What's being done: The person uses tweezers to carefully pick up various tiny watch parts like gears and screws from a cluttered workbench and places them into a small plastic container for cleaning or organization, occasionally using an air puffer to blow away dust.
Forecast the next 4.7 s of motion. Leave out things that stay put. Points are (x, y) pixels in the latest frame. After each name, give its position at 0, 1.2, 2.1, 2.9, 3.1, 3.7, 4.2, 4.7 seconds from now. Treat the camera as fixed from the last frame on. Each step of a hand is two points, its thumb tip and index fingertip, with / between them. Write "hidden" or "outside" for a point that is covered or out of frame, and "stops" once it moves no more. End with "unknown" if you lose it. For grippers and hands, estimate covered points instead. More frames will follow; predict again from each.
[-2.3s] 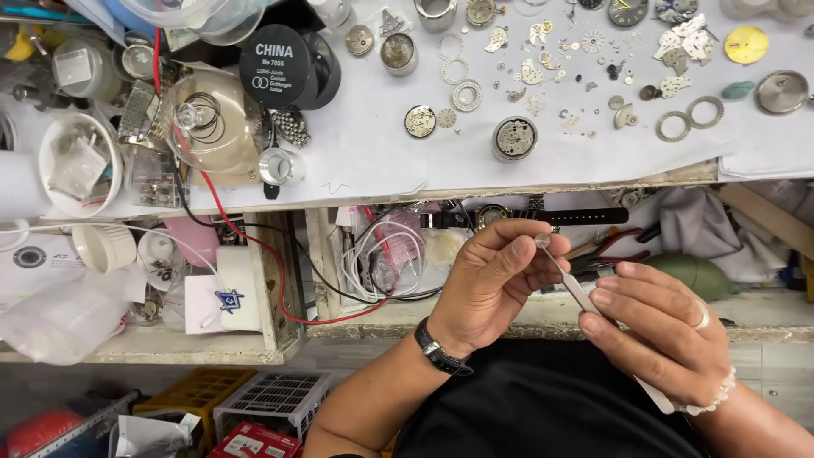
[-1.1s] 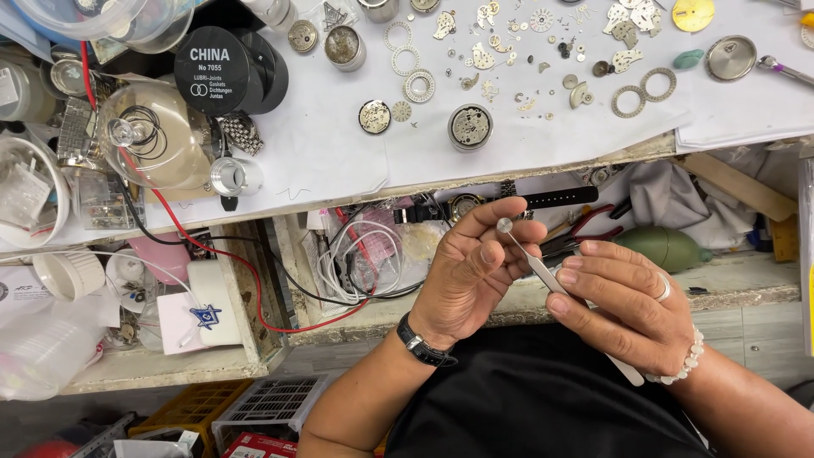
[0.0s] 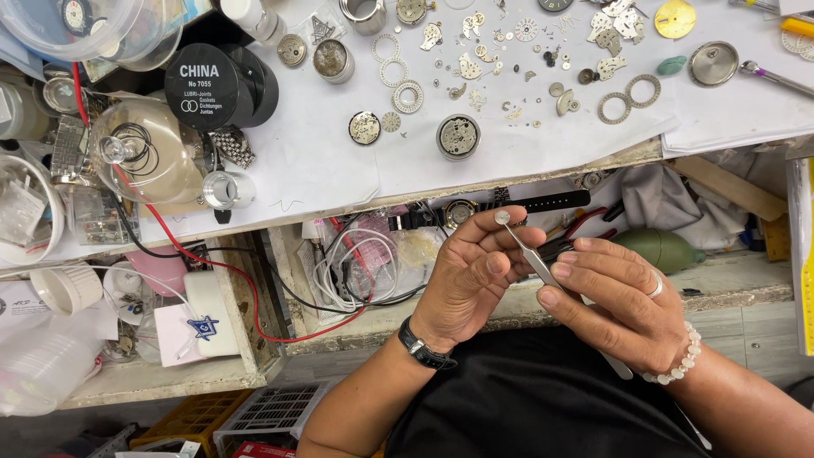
steel tweezers: (562, 295) (678, 183) (674, 225) (501, 270) (505, 233) (509, 217) (502, 218) (498, 218)
small silver watch gear: (502, 218) (569, 139) (559, 128) (559, 128) (559, 128) (560, 127) (556, 141) (555, 141)
teal putty lump: (672, 65) (672, 65) (672, 65) (666, 68) (721, 52) (734, 152) (576, 124) (565, 124)
left hand: (501, 262)/(519, 216) (568, 252)/(567, 222) (575, 247)/(572, 224) (536, 219)/(532, 207) (527, 192)/(533, 188) (534, 181)/(538, 183) (529, 193)/(523, 198) (524, 192)/(521, 195)
right hand: (561, 297)/(546, 294) (662, 180)/(666, 171) (648, 210)/(657, 195) (669, 73)/(679, 56) (705, 62)/(735, 39) (764, 148)/(710, 172) (588, 133)/(587, 126) (581, 125)/(577, 122)

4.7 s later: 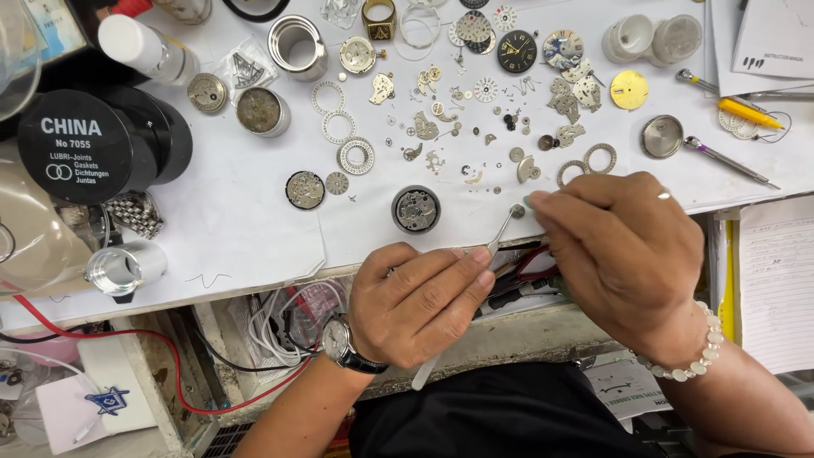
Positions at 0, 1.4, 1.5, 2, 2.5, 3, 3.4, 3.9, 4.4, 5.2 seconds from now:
steel tweezers: (462, 303) (447, 310) (448, 309) (485, 310) (469, 349) (696, 338) (599, 254) (682, 239) (700, 217) (586, 254)
small silver watch gear: (516, 211) (508, 218) (510, 217) (512, 196) (509, 188) stops
teal putty lump: (529, 201) (510, 218) (517, 222) (695, 182) (656, 168) (653, 175) stops
small dark watch gear: (546, 142) (546, 142) (546, 142) (546, 142) (546, 142) (546, 142) (546, 142) (563, 157) (573, 157) (548, 158)
left hand: (488, 273)/(486, 279) (478, 270)/(479, 261) (477, 270)/(478, 261) (505, 242)/(510, 249) (484, 283)/(491, 293) (542, 326)/(519, 288) (506, 290)/(499, 279) stops
right hand: (544, 199)/(540, 197) (524, 220)/(521, 216) (527, 225)/(529, 218) (697, 177)/(723, 182) (665, 169)/(680, 157) (640, 314)/(653, 283) (593, 243)/(587, 239) (659, 231)/(675, 215) (692, 211)/(695, 205) (577, 252)/(574, 252)

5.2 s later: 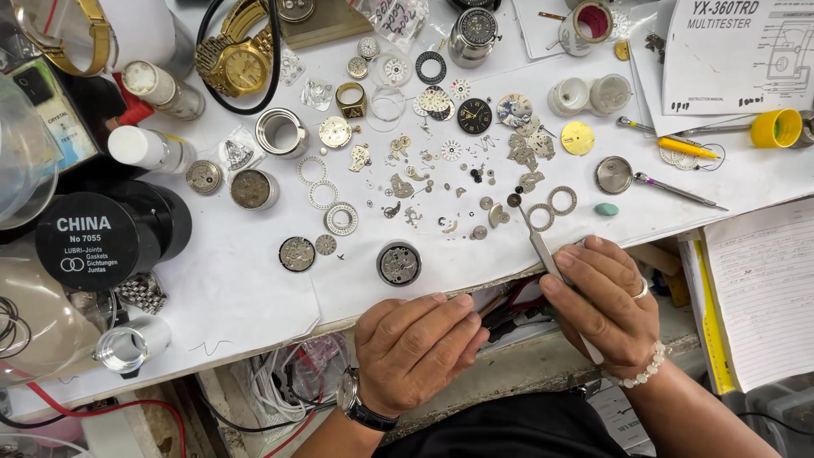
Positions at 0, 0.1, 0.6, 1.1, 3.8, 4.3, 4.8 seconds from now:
steel tweezers: (560, 285) (559, 283) (558, 282) (558, 282) hidden hidden (407, 434)
left hand: (484, 328)/(479, 319) (485, 327)/(480, 319) (487, 325)/(480, 320) (488, 324)/(479, 318) (487, 343)/(480, 298) (449, 371)/(437, 355) outside

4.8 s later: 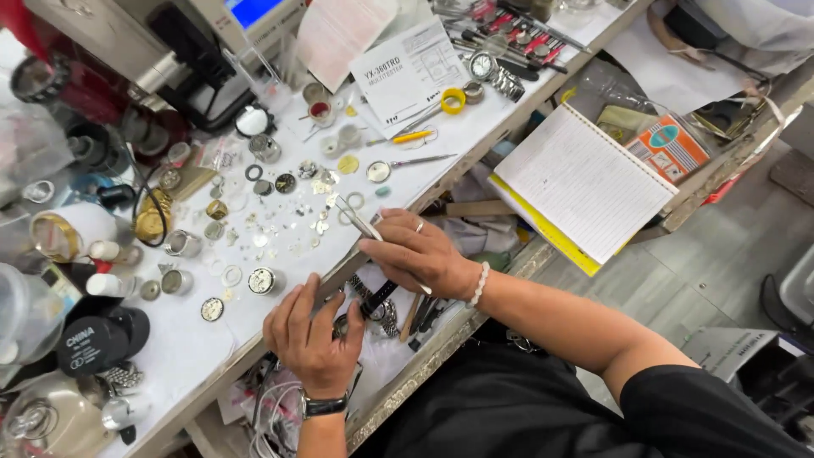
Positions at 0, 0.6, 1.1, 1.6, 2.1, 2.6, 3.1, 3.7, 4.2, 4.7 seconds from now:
steel tweezers: (382, 243) (495, 284) (576, 313) (577, 317) (612, 157) (651, 205) (520, 213) (550, 240) (624, 182) (671, 283)
worn white wooden drawer: (382, 324) (477, 244) (485, 242) (485, 222) (491, 225) (470, 221) stops
clear plastic container of watch parts: hidden hidden hidden hidden hidden (614, 183) (465, 205) (473, 212) (464, 182) (456, 175)
round teal lid: hidden hidden hidden (602, 139) (606, 143) (628, 168) (480, 199) (516, 201) (587, 171) (587, 171)
left hand: (354, 301)/(341, 297) (468, 316)/(457, 283) (436, 312)/(426, 300) (427, 318)/(423, 309) (425, 325)/(439, 297) (449, 298)/(451, 252) (442, 171)/(481, 171) (456, 168)/(497, 182) (432, 151)/(489, 148) (415, 147)/(478, 138)
right hand: (379, 259)/(362, 242) (609, 265)/(611, 262) (559, 304)/(570, 287) (558, 311)/(566, 292) (574, 151)/(640, 108) (606, 202)/(666, 139) (461, 246)/(503, 165) (526, 243)/(518, 162) (608, 188)/(615, 159) (696, 317)/(687, 321)

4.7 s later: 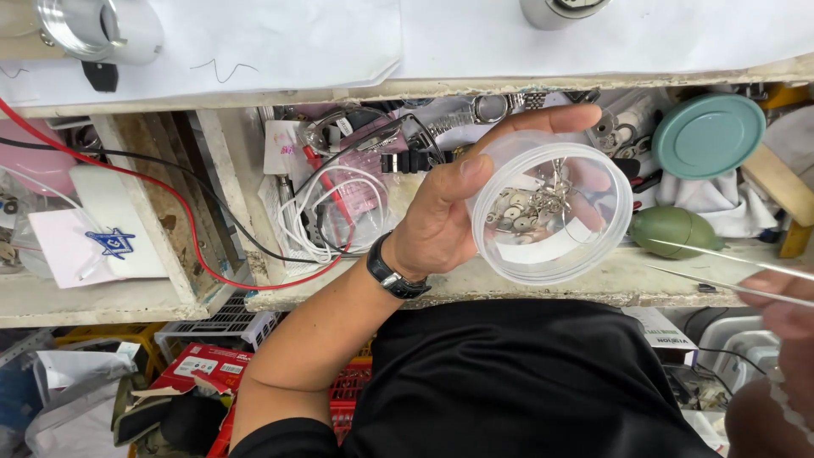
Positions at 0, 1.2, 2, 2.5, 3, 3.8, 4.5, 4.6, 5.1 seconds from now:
steel tweezers: (750, 274) (692, 331) (723, 285) (760, 142) (771, 125) (747, 201) outside outside outside
small flat steel ratchet wheel: hidden hidden hidden hidden hidden outside (692, 54) (703, 52) (686, 59)
left hand: (486, 164)/(591, 117) (460, 134)/(605, 144) (460, 139)/(606, 147) (469, 146)/(610, 152) (466, 136)/(599, 141) (489, 139)/(608, 150) (484, 142)/(601, 150) (485, 145)/(602, 149) (487, 184)/(607, 147)
right hand: (767, 321)/(753, 322) (636, 319)/(638, 276) (639, 264)/(647, 233) (786, 146)/(785, 130) (809, 138)/(805, 111) (731, 195)/(750, 188) outside outside outside

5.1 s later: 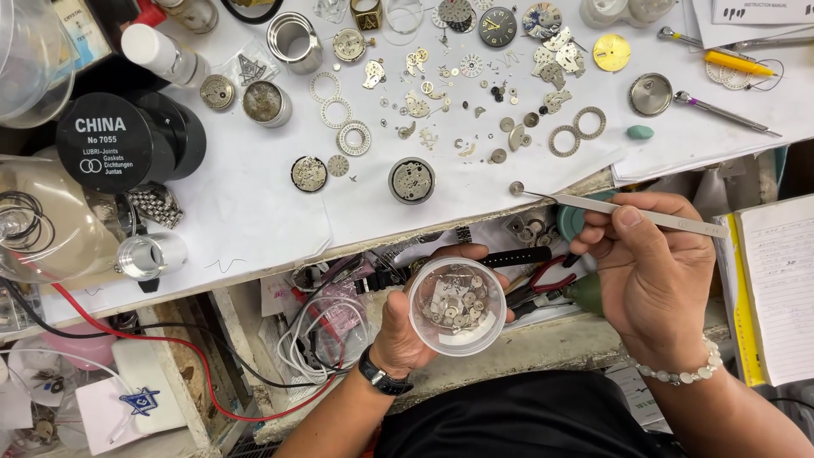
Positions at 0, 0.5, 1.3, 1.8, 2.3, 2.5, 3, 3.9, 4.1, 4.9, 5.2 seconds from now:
steel tweezers: (626, 212) (625, 214) (612, 197) (614, 202) (613, 203) (614, 205) (617, 206) (619, 204) (627, 207) (639, 212) (637, 210)
clear plastic container of watch parts: (457, 307) (458, 303) (455, 307) (450, 301) (452, 308) (454, 308) (453, 301) (455, 310) (455, 311) (468, 260) (472, 258)
small flat steel ratchet wheel: (516, 188) (514, 189) (548, 177) (538, 177) (536, 177) (535, 178) (533, 178) (534, 177) (534, 177) (520, 184) (515, 184)
left hand: (392, 301)/(484, 253) (397, 304)/(486, 253) (396, 317)/(477, 244) (383, 299)/(474, 254) (392, 312)/(472, 258) (395, 316)/(474, 256) (386, 302)/(473, 256) (391, 316)/(477, 258) (400, 324)/(478, 251) (441, 247)/(442, 232) (447, 247)/(449, 243)
right hand: (624, 210)/(621, 205) (621, 211)/(619, 206) (651, 215)/(642, 203) (644, 216)/(637, 201) (642, 216)/(634, 204) (641, 218)/(634, 204) (640, 217)/(631, 206) (643, 217)/(633, 204) (643, 213)/(641, 202) (634, 206)/(632, 208) (627, 205)/(628, 204)

